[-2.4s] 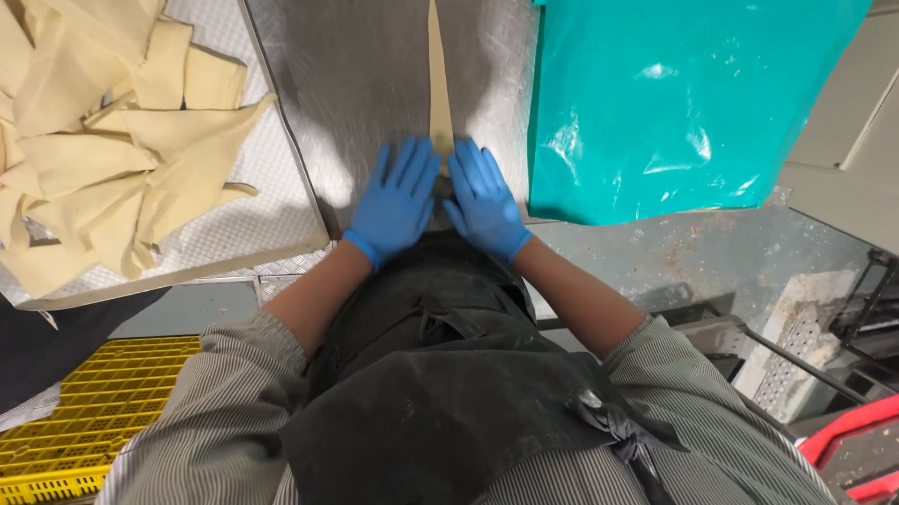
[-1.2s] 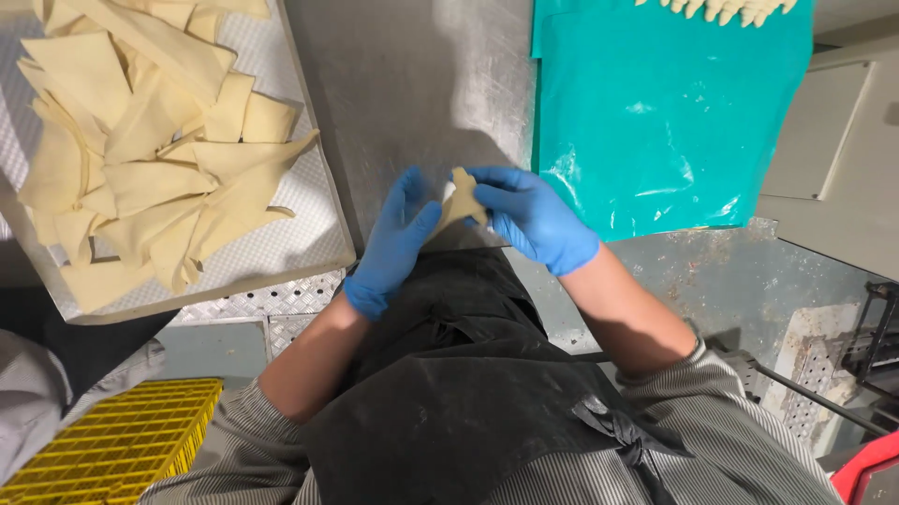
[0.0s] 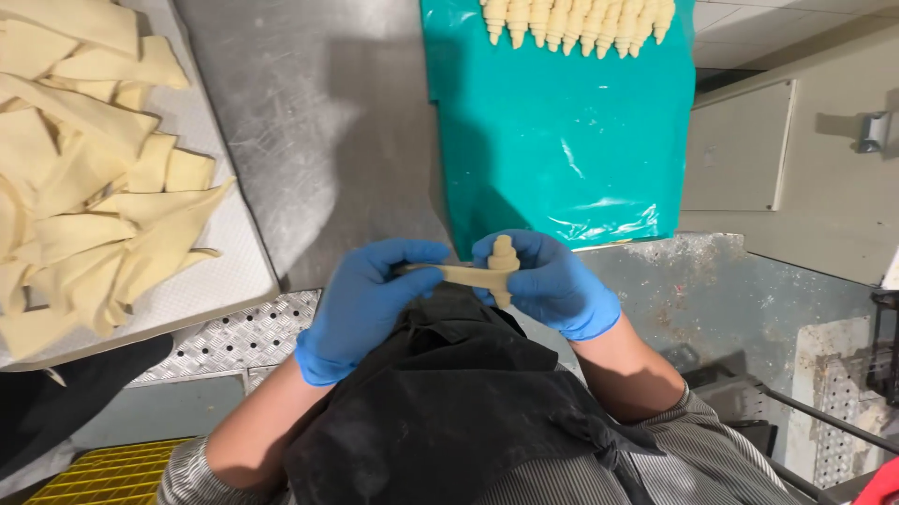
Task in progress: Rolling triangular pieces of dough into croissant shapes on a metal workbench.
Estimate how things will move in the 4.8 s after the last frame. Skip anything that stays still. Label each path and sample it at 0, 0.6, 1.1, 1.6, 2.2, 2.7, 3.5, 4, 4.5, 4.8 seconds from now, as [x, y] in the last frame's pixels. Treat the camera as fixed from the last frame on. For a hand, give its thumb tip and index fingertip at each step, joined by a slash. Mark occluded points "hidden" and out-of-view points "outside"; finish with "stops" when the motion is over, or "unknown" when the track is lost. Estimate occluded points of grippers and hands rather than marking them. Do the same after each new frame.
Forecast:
triangular croissant dough piece: [501, 269] [528, 247] [569, 223] [586, 194] [677, 27] [659, 20] [620, 5] stops
triangular croissant dough piece: [148, 209] [148, 209] [148, 209] [148, 209] hidden hidden [130, 191] [218, 146] [372, 153] [373, 176]
left hand: [434, 277]/[445, 258] [472, 263]/[476, 242] [495, 242]/[496, 228] [516, 223]/[524, 210] [447, 217]/[446, 197] [312, 199]/[290, 180] [132, 211]/[104, 185] [218, 161]/[222, 153] [365, 188]/[371, 184] [374, 232]/[360, 202]
right hand: [516, 289]/[483, 248] [537, 262]/[507, 229] [558, 248]/[521, 220] [564, 224]/[540, 193] [667, 40]/[674, 28] [641, 34]/[687, 12] [553, 148]/[554, 128] [415, 184]/[401, 180] [380, 148]/[372, 148] [376, 180]/[372, 180]

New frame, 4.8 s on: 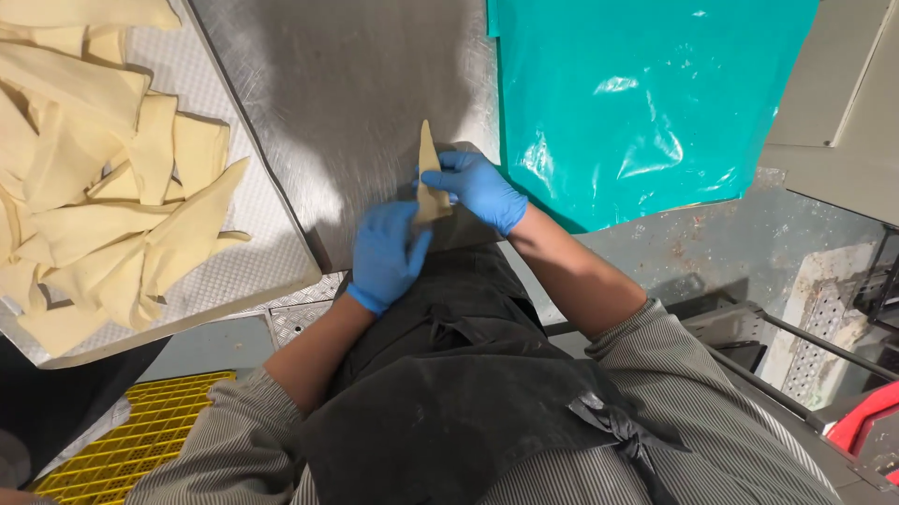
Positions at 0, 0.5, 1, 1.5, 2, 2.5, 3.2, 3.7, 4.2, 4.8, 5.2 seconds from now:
triangular croissant dough piece: [431, 182] [418, 158] [408, 150] [419, 173] [415, 169] [414, 162] [408, 141] [403, 222] [506, 271] [549, 291] [562, 301]
left hand: [426, 235]/[411, 203] [446, 266]/[451, 215] [433, 257]/[437, 212] [414, 227]/[411, 219] [416, 248]/[419, 211] [413, 226]/[410, 183] [375, 239]/[347, 197] [394, 223]/[389, 192] [420, 259]/[431, 235] [458, 269]/[471, 244] [471, 269]/[483, 245]
right hand: [427, 177]/[420, 174] [411, 112]/[406, 111] [405, 67]/[412, 57] [448, 224]/[437, 211] [433, 253]/[431, 213] [427, 230]/[426, 188] [414, 201]/[409, 161] [437, 197]/[416, 177] [518, 251]/[495, 205] [547, 274]/[522, 223] [560, 289]/[529, 241]

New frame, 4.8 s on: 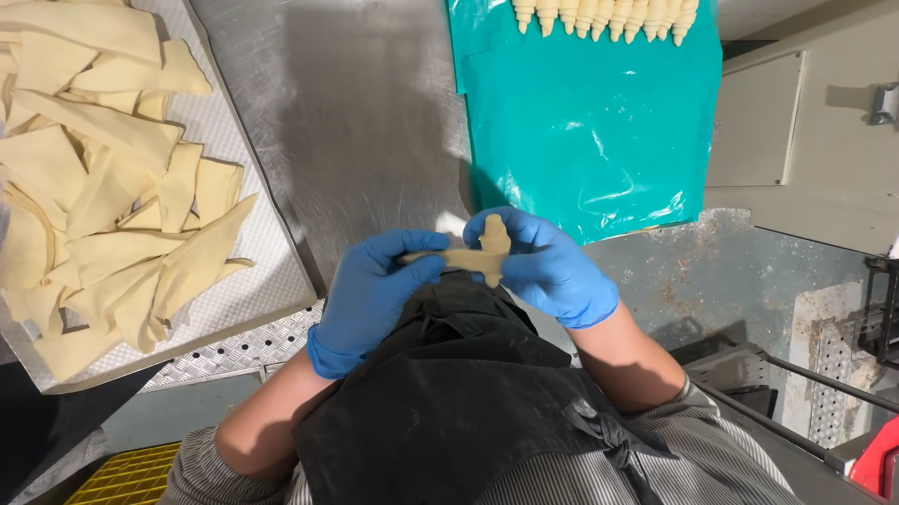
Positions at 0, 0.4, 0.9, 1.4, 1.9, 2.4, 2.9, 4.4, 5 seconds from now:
triangular croissant dough piece: [492, 251] [503, 258] [508, 254] [496, 252] [509, 262] [532, 55] hidden [520, 36] [520, 36]
triangular croissant dough piece: [119, 135] [119, 135] [119, 135] [119, 135] [119, 135] [119, 135] [119, 135] [361, 209] [375, 216]
left hand: [428, 263]/[439, 242] [439, 260]/[449, 241] [448, 263]/[456, 245] [463, 253]/[470, 241] [466, 254]/[455, 220] [414, 247]/[410, 217] [309, 238]/[300, 216] [375, 245]/[352, 205] [375, 247]/[374, 222]
right hand: [510, 267]/[484, 224] [522, 280]/[490, 238] [519, 269]/[494, 223] [511, 264]/[487, 220] [531, 268]/[514, 236] [542, 64]/[546, 45] [484, 66]/[516, 10] [390, 247]/[382, 201] [401, 244]/[391, 212]

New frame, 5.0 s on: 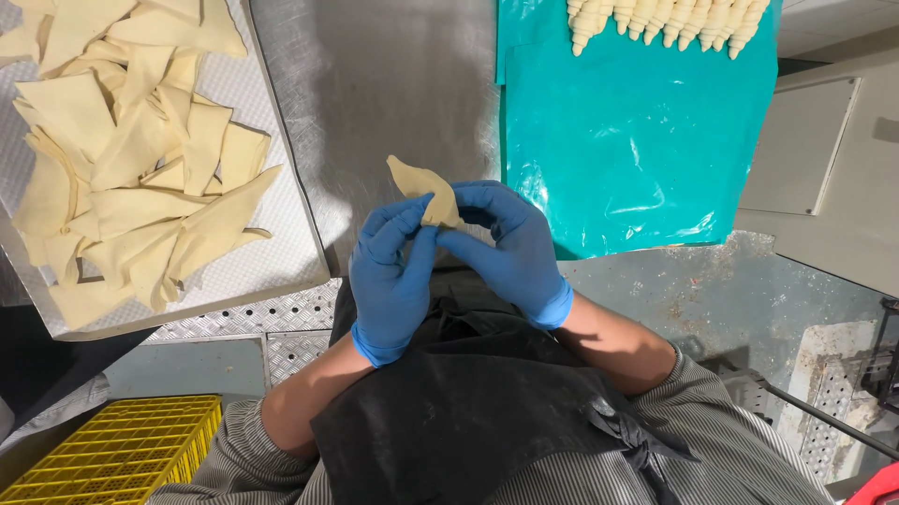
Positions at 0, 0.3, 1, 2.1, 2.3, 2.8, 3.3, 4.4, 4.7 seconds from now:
triangular croissant dough piece: [433, 196] [437, 199] [494, 175] [413, 186] [412, 176] [404, 166] [416, 186] [408, 174] [406, 148]
triangular croissant dough piece: [419, 184] [414, 184] [194, 158] stops
left hand: [426, 228]/[428, 202] [430, 229]/[417, 195] [287, 189]/[276, 173] [438, 272]/[438, 229] [442, 276]/[438, 225] [440, 262]/[434, 213] [410, 234]/[411, 227] [400, 221]/[388, 174] [365, 244]/[340, 201]
right hand: [453, 228]/[447, 195] [465, 202]/[454, 191] [511, 166]/[498, 158] [415, 192]/[415, 190] [407, 150]/[404, 147] [407, 88]/[410, 78] [434, 236]/[429, 223] [421, 234]/[419, 192] [412, 196]/[406, 160]

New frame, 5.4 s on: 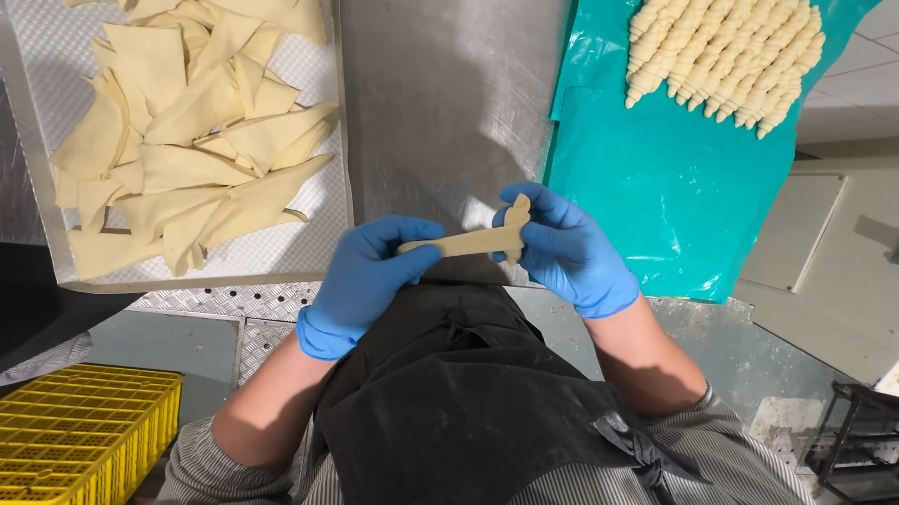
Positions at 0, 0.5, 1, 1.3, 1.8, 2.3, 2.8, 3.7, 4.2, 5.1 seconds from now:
triangular croissant dough piece: [508, 234] [501, 246] [518, 251] [520, 255] [534, 244] [552, 250] [685, 96] [672, 92] stops
triangular croissant dough piece: [270, 136] [270, 136] [270, 136] [270, 136] [270, 136] [270, 136] [270, 136] [298, 123] [519, 186] [556, 203]
triangular croissant dough piece: hidden hidden hidden hidden hidden hidden hidden hidden [515, 225] [557, 229]
left hand: [435, 255]/[443, 237] [452, 258]/[459, 236] [441, 248]/[450, 230] [459, 250]/[467, 234] [476, 249]/[485, 237] [529, 250]/[533, 227] [500, 249]/[498, 226] [273, 149]/[265, 121] [502, 214]/[499, 194] [540, 237]/[546, 220]
right hand: [523, 231]/[513, 197] [514, 259]/[490, 224] [522, 264]/[498, 225] [524, 269]/[498, 231] [547, 261]/[523, 220] [566, 253]/[540, 228] [685, 101]/[681, 90] [646, 151]/[690, 117] [508, 254]/[528, 197] [570, 233]/[561, 215]

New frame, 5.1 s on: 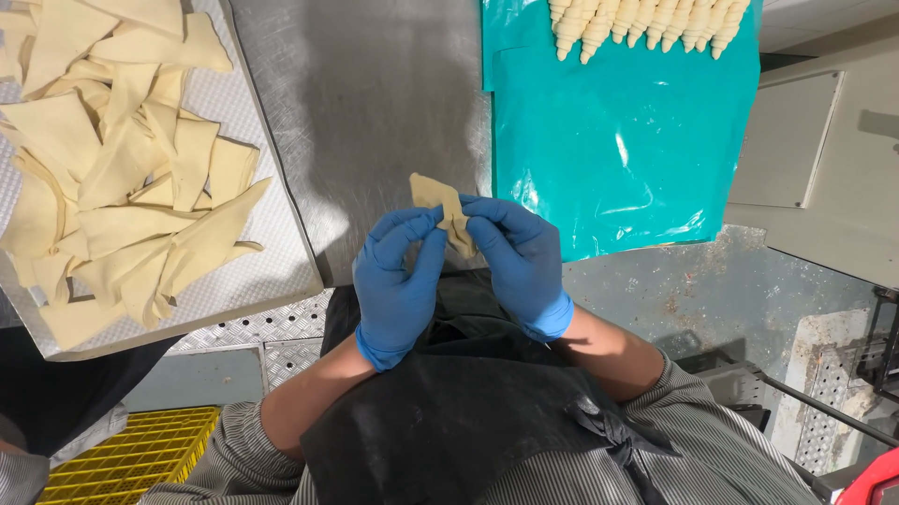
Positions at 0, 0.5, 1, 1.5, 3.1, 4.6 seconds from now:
triangular croissant dough piece: [435, 203] [350, 206] [171, 177] stops
triangular croissant dough piece: [457, 224] [443, 201] [451, 191] [443, 190] [410, 174] [417, 182]
left hand: [437, 238]/[438, 219] [318, 216]/[320, 209] [381, 232]/[403, 227] [427, 224]/[438, 232] [436, 284]/[447, 237] [412, 263]/[422, 232]
right hand: [475, 226]/[463, 207] [480, 200]/[472, 192] [460, 224]/[452, 207] [438, 189]/[427, 189] unknown

